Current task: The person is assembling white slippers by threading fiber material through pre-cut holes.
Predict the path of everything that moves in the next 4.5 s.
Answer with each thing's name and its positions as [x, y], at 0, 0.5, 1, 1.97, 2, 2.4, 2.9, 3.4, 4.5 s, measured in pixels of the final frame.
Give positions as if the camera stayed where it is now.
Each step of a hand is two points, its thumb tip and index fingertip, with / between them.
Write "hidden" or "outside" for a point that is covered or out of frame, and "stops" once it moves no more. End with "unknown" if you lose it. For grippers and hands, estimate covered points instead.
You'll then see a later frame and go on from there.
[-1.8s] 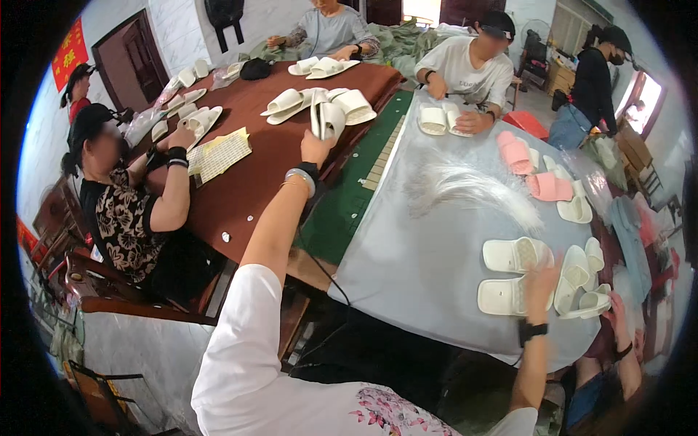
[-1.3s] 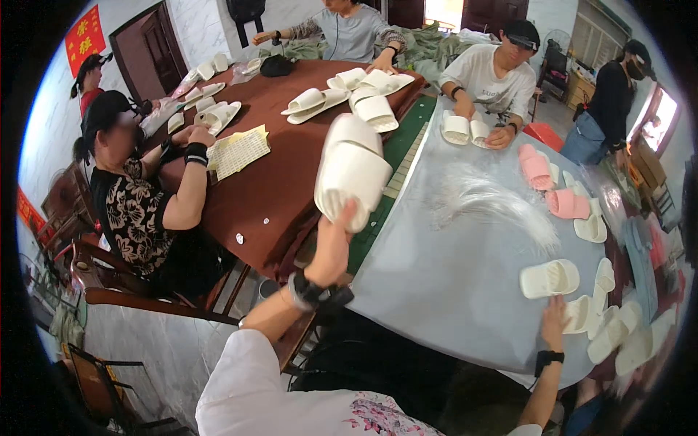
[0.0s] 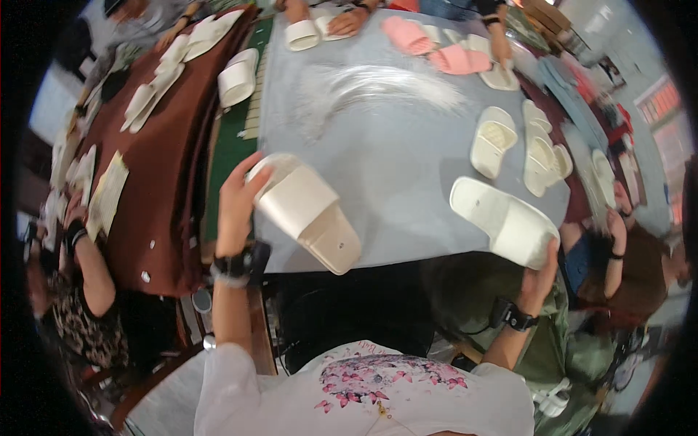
white slipper: [306, 213] [310, 171] [350, 210] [371, 216] stops
white slipper: [505, 222] [315, 248] [283, 225] [315, 217] [317, 220] [317, 220] [317, 220] [317, 220] [323, 215]
thin clear plastic fiber tie: hidden hidden hidden [404, 201] [402, 214] [406, 329] [426, 283] [441, 243] [323, 180]
left hand: [267, 168]/[263, 156] [244, 208]/[243, 182] [322, 255]/[284, 218] [355, 250]/[324, 215] [354, 251]/[322, 216] [355, 252]/[325, 218] [323, 272]/[332, 275] [262, 247]/[270, 252] [333, 194]/[332, 192]
right hand: [555, 242]/[546, 230] [326, 195]/[330, 177] [375, 198]/[344, 177] [406, 208]/[407, 204] [407, 221]/[407, 217] [406, 322]/[405, 328] [502, 221]/[495, 213] [453, 240]/[445, 237] [318, 172]/[326, 177]

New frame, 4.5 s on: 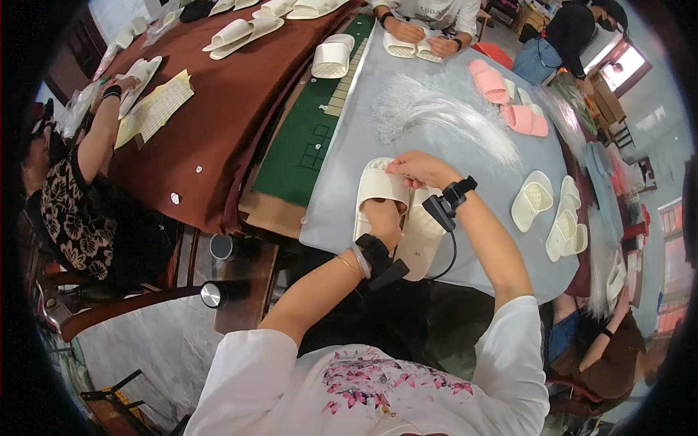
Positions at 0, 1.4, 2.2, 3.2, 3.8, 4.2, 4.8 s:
white slipper: [423, 231] [427, 230] [431, 230] [433, 236] [441, 246] stops
white slipper: [378, 209] [387, 235] stops
thin clear plastic fiber tie: [389, 179] [417, 209] [417, 201] [422, 208] [445, 174] [431, 175] [433, 181]
left hand: [392, 195]/[393, 192] [429, 202]/[417, 193] [431, 195]/[426, 196] [433, 198]/[433, 199] [446, 172]/[443, 168] [416, 185]/[426, 177] [429, 184]/[430, 186]
right hand: [389, 169]/[392, 177] [421, 220]/[418, 213] [416, 217]/[418, 206] [422, 222]/[426, 209] [447, 182]/[444, 175] [444, 183]/[437, 178] [440, 187]/[436, 181]

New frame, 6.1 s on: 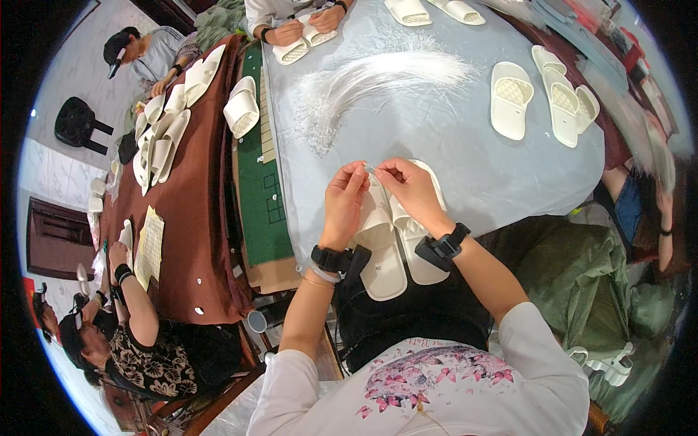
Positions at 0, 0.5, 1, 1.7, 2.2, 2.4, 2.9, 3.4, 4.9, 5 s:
left hand: [360, 171]/[364, 165] [364, 170]/[368, 169] [362, 172]/[350, 156] [166, 380]/[162, 342] unknown

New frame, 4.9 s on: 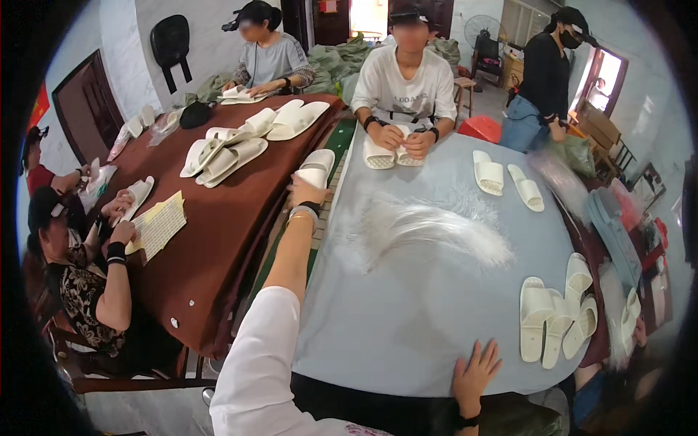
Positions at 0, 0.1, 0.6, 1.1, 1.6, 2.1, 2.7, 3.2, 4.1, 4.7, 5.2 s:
white slipper: [314, 171] [314, 171] [373, 257] [384, 375] [430, 331] stops
white slipper: [322, 158] [322, 158] [413, 206] [501, 418] [394, 345] [377, 332] stops
thin clear plastic fiber tie: hidden hidden hidden hidden hidden hidden hidden hidden hidden [481, 294] [501, 379]
left hand: [332, 192]/[295, 173] [326, 191]/[292, 176] [367, 298]/[335, 242] [342, 386]/[371, 346] [338, 364]/[339, 355] [316, 371]/[312, 366] [268, 407]/[268, 399] [317, 374]/[317, 366] [283, 379]/[274, 375] [391, 362]/[388, 355] [474, 315]/[485, 291]
right hand: [461, 363]/[481, 345] [460, 362]/[480, 345] [458, 362]/[480, 339] [538, 418]/[536, 406] [441, 322]/[447, 311] [424, 401]/[433, 394] [428, 435]/[429, 426] [420, 394]/[427, 384] [449, 411]/[453, 408] [479, 296]/[484, 298] [501, 388]/[507, 390]

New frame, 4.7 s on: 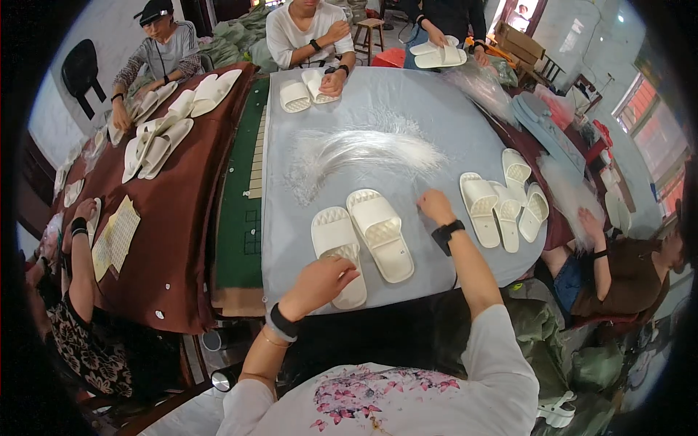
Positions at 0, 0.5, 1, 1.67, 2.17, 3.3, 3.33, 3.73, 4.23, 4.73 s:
white slipper: [380, 234] [380, 234] [380, 234] [377, 213] [374, 242] [370, 248] stops
white slipper: [338, 254] [338, 254] [338, 254] [338, 251] [334, 257] [331, 257] [331, 257] [333, 256] [333, 257] [329, 270]
thin clear plastic fiber tie: [420, 198] [465, 261] [580, 340] hidden hidden [368, 272] [363, 263] [336, 234] [345, 222] [372, 219]
left hand: [355, 274]/[350, 270] [420, 218]/[422, 194] [406, 189]/[400, 166] [362, 290]/[352, 256] [344, 301]/[344, 263] [343, 278]/[356, 285] [342, 271]/[355, 277] [340, 245]/[344, 249] [337, 244]/[346, 245] [360, 219]/[362, 216]
right hand: [419, 201]/[425, 202] [468, 270]/[475, 270] [578, 367]/[572, 369] [404, 219]/[414, 201] [382, 269]/[397, 255] [402, 249]/[389, 251] [391, 243]/[378, 245] [324, 220]/[327, 225] [340, 193]/[335, 198] [395, 233]/[384, 224]

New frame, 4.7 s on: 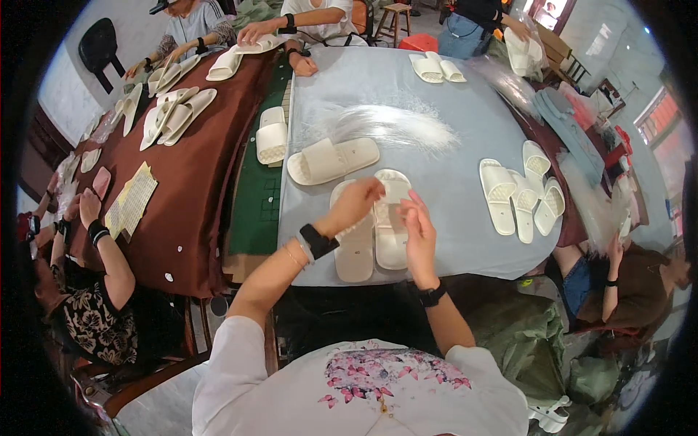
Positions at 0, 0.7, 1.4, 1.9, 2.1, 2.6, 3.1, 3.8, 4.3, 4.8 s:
thin clear plastic fiber tie: [394, 194] [392, 207] [384, 174] [376, 174] [368, 178] [383, 186] [378, 188] [367, 184] stops
left hand: [382, 193]/[383, 191] [401, 197]/[390, 194] [385, 171]/[384, 171] [355, 174]/[365, 179] [353, 175]/[363, 181] [378, 195]/[380, 190] [374, 193]/[374, 190] [359, 182]/[363, 182] stops
right hand: [415, 209]/[405, 199] [390, 214]/[385, 211] [391, 184]/[390, 176] [407, 164]/[401, 158] [381, 180]/[376, 174] [385, 183]/[381, 177] [385, 186]/[383, 179] [376, 192]/[374, 190] stops

